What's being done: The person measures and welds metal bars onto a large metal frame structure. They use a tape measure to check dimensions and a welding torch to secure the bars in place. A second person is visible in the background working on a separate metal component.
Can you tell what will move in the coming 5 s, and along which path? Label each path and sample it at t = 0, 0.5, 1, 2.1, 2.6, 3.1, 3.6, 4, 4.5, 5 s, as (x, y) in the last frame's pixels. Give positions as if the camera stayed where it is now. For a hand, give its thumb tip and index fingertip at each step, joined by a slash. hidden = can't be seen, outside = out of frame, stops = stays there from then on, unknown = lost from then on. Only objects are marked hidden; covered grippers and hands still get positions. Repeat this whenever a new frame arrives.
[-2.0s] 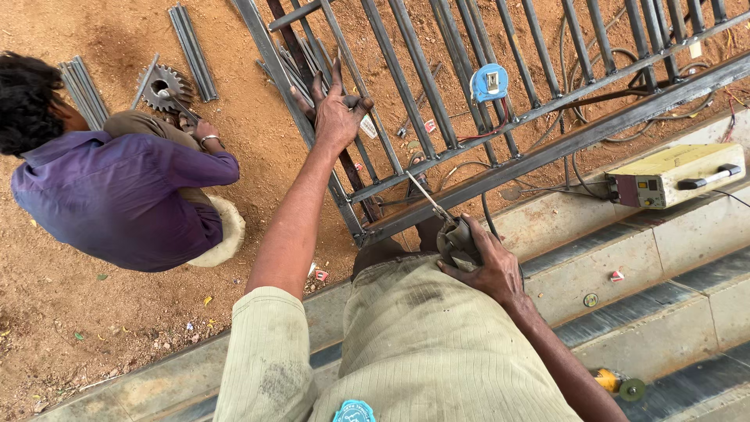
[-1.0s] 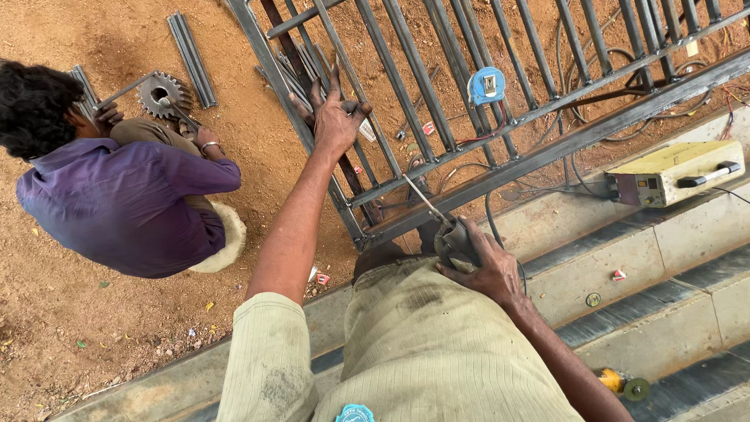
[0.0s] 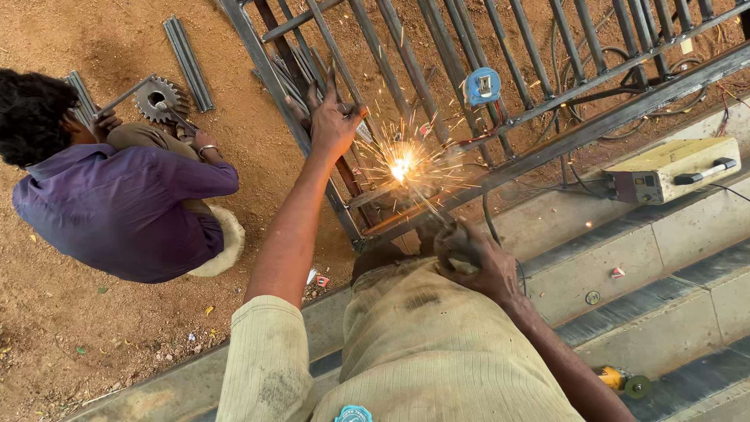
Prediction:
blue tape measure: (482, 87) (482, 87) (482, 87) (482, 87) (511, 69) (469, 106) (522, 75) (514, 77) (513, 81) (513, 85)
welding electrode holder: (458, 245) (518, 224) (604, 168) (582, 124) stops
thin metal bar: (350, 90) (348, 85) (346, 88) (362, 59) stops
left hand: (372, 105)/(331, 63) (369, 106)/(325, 64) (367, 110)/(337, 80) (386, 125)/(363, 121) (406, 129)/(397, 130) (374, 125)/(381, 129) (365, 133)/(344, 124) (360, 134)/(345, 129) stops
right hand: (440, 269)/(462, 217) (483, 233)/(523, 210) (576, 159)/(616, 155) (468, 118)/(487, 62) (504, 84)/(496, 59) (470, 122)/(445, 114) (511, 91)/(506, 83) (504, 92)/(498, 88) stops

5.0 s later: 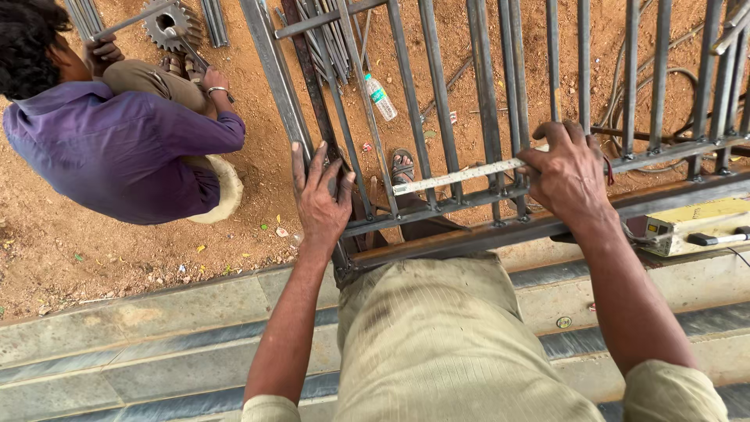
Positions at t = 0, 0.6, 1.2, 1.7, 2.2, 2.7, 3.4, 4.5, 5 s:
blue tape measure: (540, 154) (535, 144) (531, 152) (507, 172) (514, 181) (676, 360) stops
yellow angle grinder: hidden (541, 390) (541, 390) (541, 390) (541, 390) (541, 390) (547, 364) (492, 342) (511, 376)
left hand: (353, 175)/(339, 165) (350, 161)/(337, 153) (343, 164)/(333, 157) (344, 165)/(336, 158) (350, 173)/(333, 166) (402, 161)/(373, 115) (497, 198)/(495, 157) (447, 376)/(450, 325) (449, 413)/(429, 389)
right hand: (524, 171)/(519, 162) (532, 163)/(525, 152) (538, 174)/(532, 163) (493, 182)/(504, 157) (497, 172)/(498, 151) (546, 271)/(556, 268) (509, 346)/(510, 367) (466, 341)/(475, 336) (501, 385)/(510, 345)

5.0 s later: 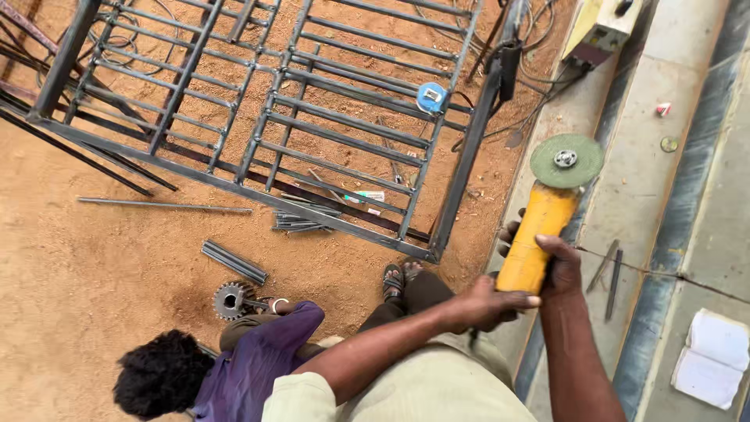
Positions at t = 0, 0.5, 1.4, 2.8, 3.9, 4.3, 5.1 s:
yellow angle grinder: (541, 225) (510, 241) (488, 293) (488, 292) (525, 295) (592, 297) (569, 281)
thin metal bar: (342, 192) (342, 192) (403, 185) (406, 197) (372, 190) (259, 209) (259, 209)
left hand: (537, 299)/(522, 307) (456, 302)/(471, 290) (380, 201)/(392, 184) (386, 200)/(398, 192) (403, 199)/(398, 182) (521, 346)/(536, 315) (540, 343)/(528, 323)
right hand: (540, 238)/(524, 213) (501, 237)/(497, 229) (471, 290)/(494, 274) (472, 288)/(495, 273) (505, 290)/(528, 279) (596, 293)/(581, 287) (577, 285)/(556, 257)

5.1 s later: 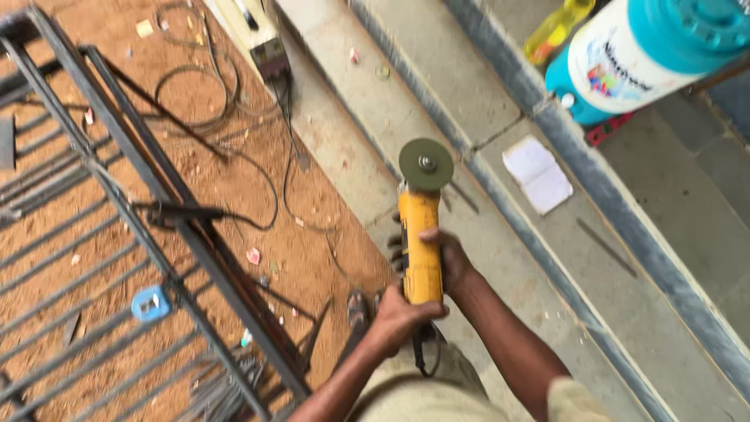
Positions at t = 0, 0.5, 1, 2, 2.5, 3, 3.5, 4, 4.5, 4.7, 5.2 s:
blue tape measure: (150, 304) (150, 304) (150, 304) (150, 304) (180, 290) (217, 335) (152, 277) (146, 266) stops
yellow angle grinder: (422, 234) (461, 186) (500, 95) hidden hidden hidden hidden hidden hidden hidden hidden
thin metal bar: outside outside outside outside outside outside (178, 402) (193, 376) (191, 379) (193, 377) (197, 374)
left hand: (442, 302)/(430, 284) (453, 283)/(429, 275) (393, 270)/(382, 278) (314, 325)/(316, 328) (227, 406)/(243, 400) (224, 338)/(249, 323) (191, 406)/(212, 399) (211, 366)/(218, 360) (205, 372)/(216, 365) (206, 370)/(220, 363) (211, 367)/(221, 361)
right hand: (424, 239)/(400, 222) (450, 201)/(457, 188) (487, 119)/(513, 99) (297, 245)/(284, 240) (200, 284)/(166, 283) (240, 341)/(206, 336) (161, 275)/(157, 279) (174, 264)/(166, 267) (178, 261)/(170, 266) stops

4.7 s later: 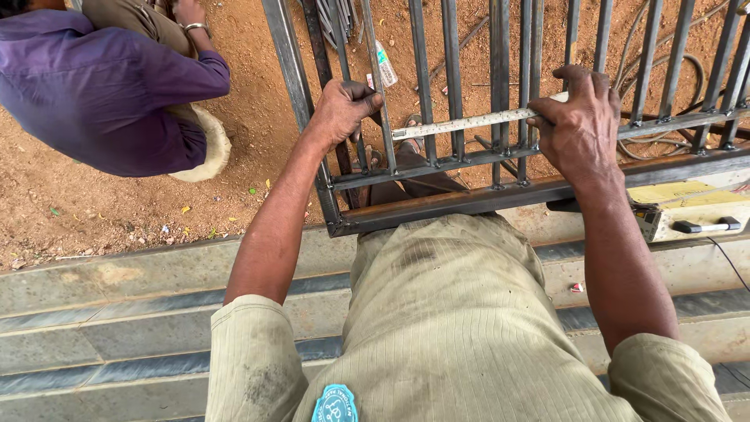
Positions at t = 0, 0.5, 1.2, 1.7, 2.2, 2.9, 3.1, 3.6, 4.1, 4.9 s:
thin metal bar: (377, 73) (377, 74) (376, 75) (377, 75) (377, 74) (377, 54) (377, 54) (380, 67) stops
right hand: (534, 120)/(533, 110) (529, 120)/(530, 113) (528, 119)/(530, 115) (527, 121)/(529, 114) (532, 121)/(529, 114) (537, 128)/(530, 117) (535, 128)/(530, 117) (537, 122)/(531, 116) (536, 125)/(530, 115) (531, 121)/(549, 92)

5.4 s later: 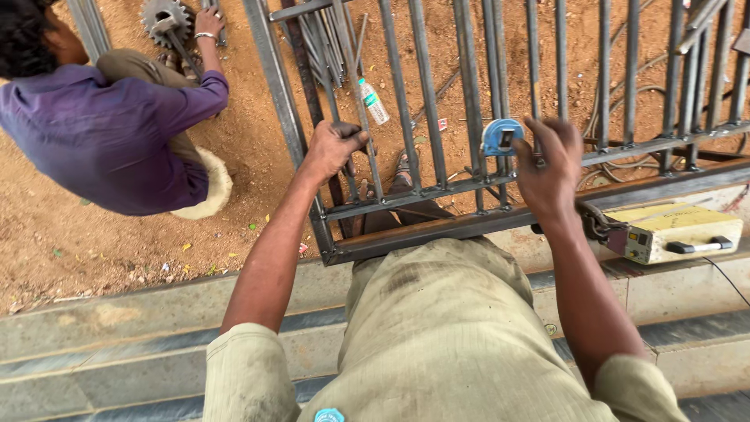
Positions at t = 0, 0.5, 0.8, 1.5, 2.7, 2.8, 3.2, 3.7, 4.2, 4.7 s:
welding electrode holder: (589, 223) (573, 227) (575, 228) (477, 264) (439, 259) stops
right hand: (515, 143)/(527, 120) (553, 233)/(584, 232) (559, 218)/(591, 214) (475, 279)/(506, 225) (455, 273)/(465, 212) (456, 274)/(466, 212) (455, 275)/(462, 212) stops

